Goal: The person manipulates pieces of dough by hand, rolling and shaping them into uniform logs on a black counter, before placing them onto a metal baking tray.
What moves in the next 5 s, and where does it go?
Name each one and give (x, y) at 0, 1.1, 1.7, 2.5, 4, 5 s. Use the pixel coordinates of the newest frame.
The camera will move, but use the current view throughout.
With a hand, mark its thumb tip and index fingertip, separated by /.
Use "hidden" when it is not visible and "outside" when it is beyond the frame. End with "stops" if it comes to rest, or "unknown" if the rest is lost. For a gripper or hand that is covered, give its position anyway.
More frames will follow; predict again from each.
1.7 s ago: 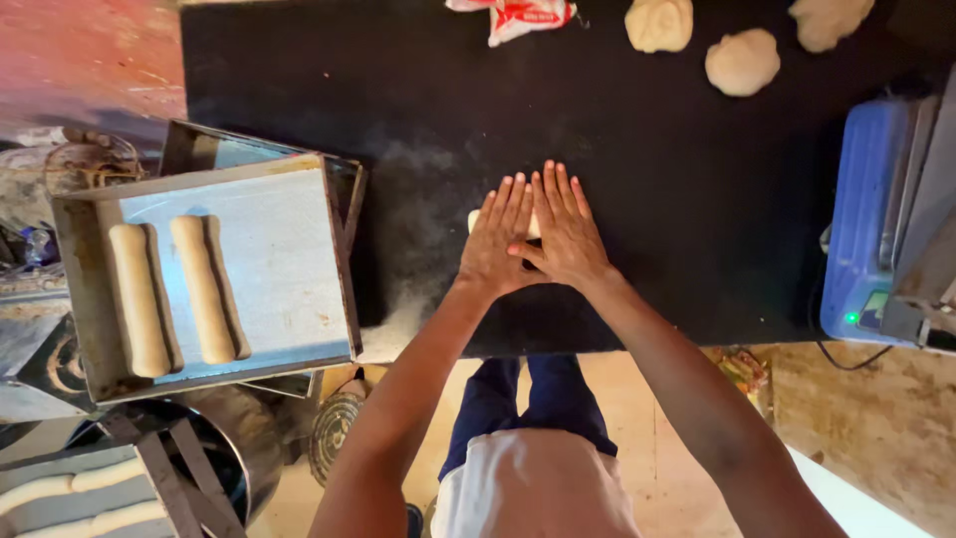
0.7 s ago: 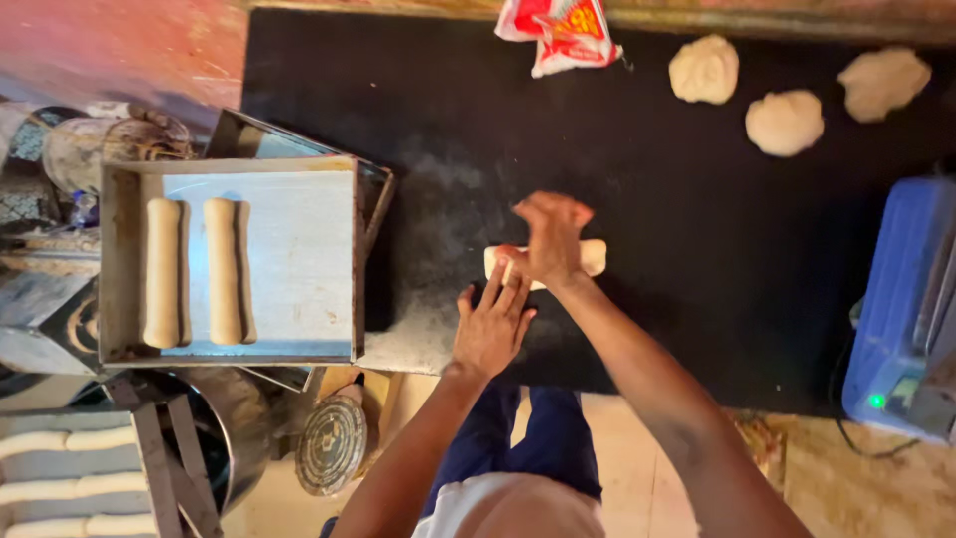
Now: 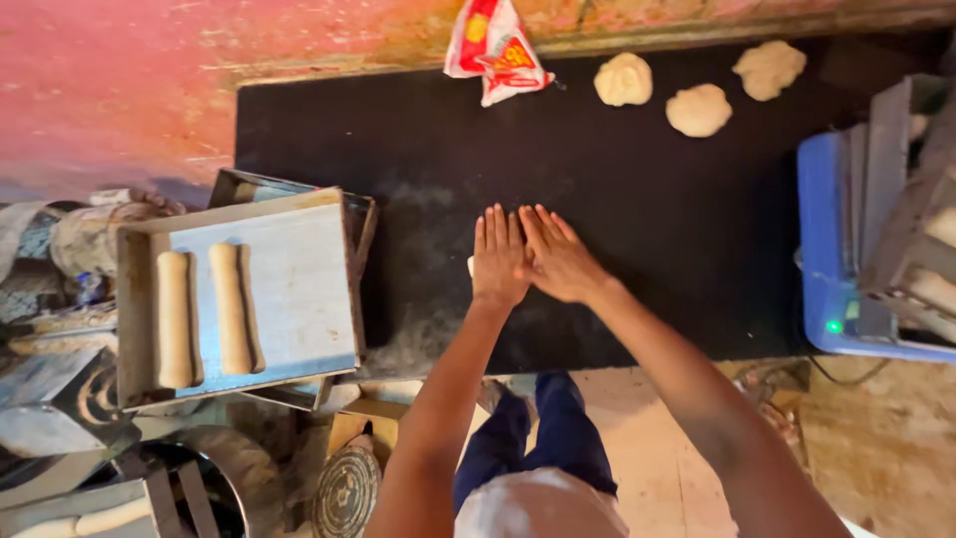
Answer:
pale dough log: (518, 263) (521, 237) (514, 261) (507, 241) (515, 231) (517, 241)
left hand: (530, 240)/(513, 205) (528, 260)/(524, 217) (528, 286)/(524, 248) (444, 261)/(402, 245) (526, 221)/(523, 210) (574, 322)/(518, 242)
right hand: (516, 265)/(528, 205) (505, 292)/(536, 223) (514, 325)/(530, 243) (470, 230)/(474, 202) (501, 226)/(491, 166) (531, 303)/(527, 229)

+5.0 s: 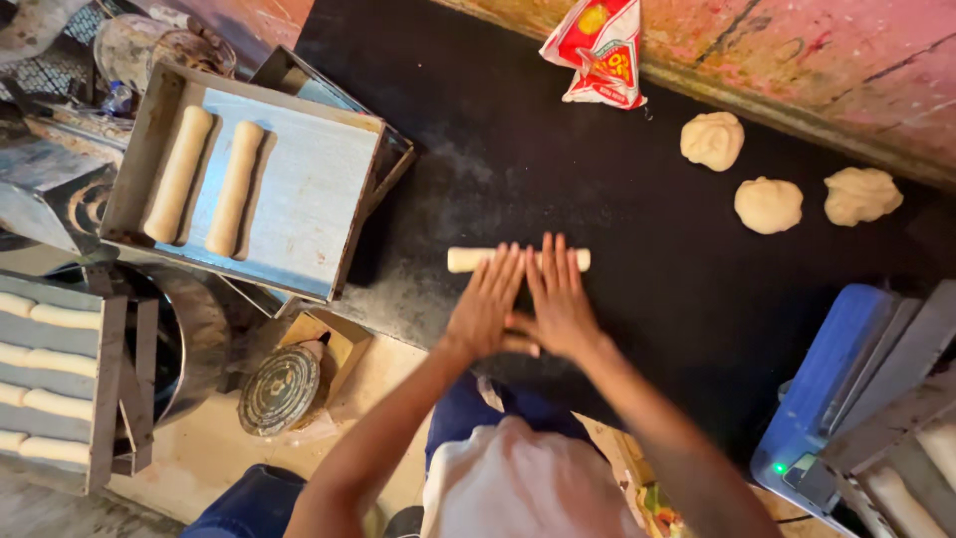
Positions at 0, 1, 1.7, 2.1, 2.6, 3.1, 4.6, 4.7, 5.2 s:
pale dough log: (518, 260) (509, 261) (499, 267) (491, 227) (493, 209) (495, 261) (492, 208) (493, 179) (485, 243)
left hand: (536, 358)/(518, 261) (542, 348)/(511, 256) (519, 354)/(460, 266) (506, 283)/(460, 193) (513, 214)/(458, 154) (517, 348)/(472, 266) (524, 244)/(489, 177) (511, 187)/(473, 131) (407, 267)/(390, 237)
right hand: (505, 323)/(533, 253) (503, 302)/(526, 242) (499, 313)/(521, 261) (491, 255)/(504, 193) (490, 216)/(506, 164) (493, 327)/(512, 274) (504, 220)/(502, 180) (512, 179)/(512, 141) (592, 275)/(601, 239)

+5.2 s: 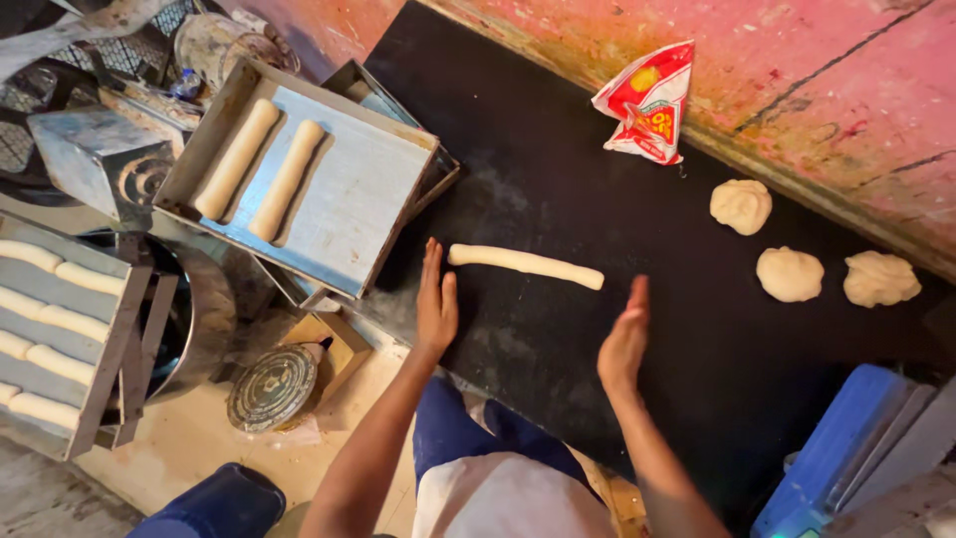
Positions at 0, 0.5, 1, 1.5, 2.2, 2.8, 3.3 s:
pale dough log: (526, 263) (530, 263) (373, 215) (319, 200) (317, 200) (332, 217) (347, 219)
left hand: (449, 273)/(438, 243) (473, 272)/(469, 243) (342, 281)/(327, 258) (235, 256)/(209, 247) (285, 265)/(256, 244) (313, 260)/(307, 257) (331, 272)/(309, 263)
right hand: (623, 309)/(634, 277) (580, 286)/(598, 255) (420, 164)/(401, 145) (389, 126)/(369, 105) (540, 282)/(538, 266) (359, 174)/(336, 180) (376, 159)/(328, 161)

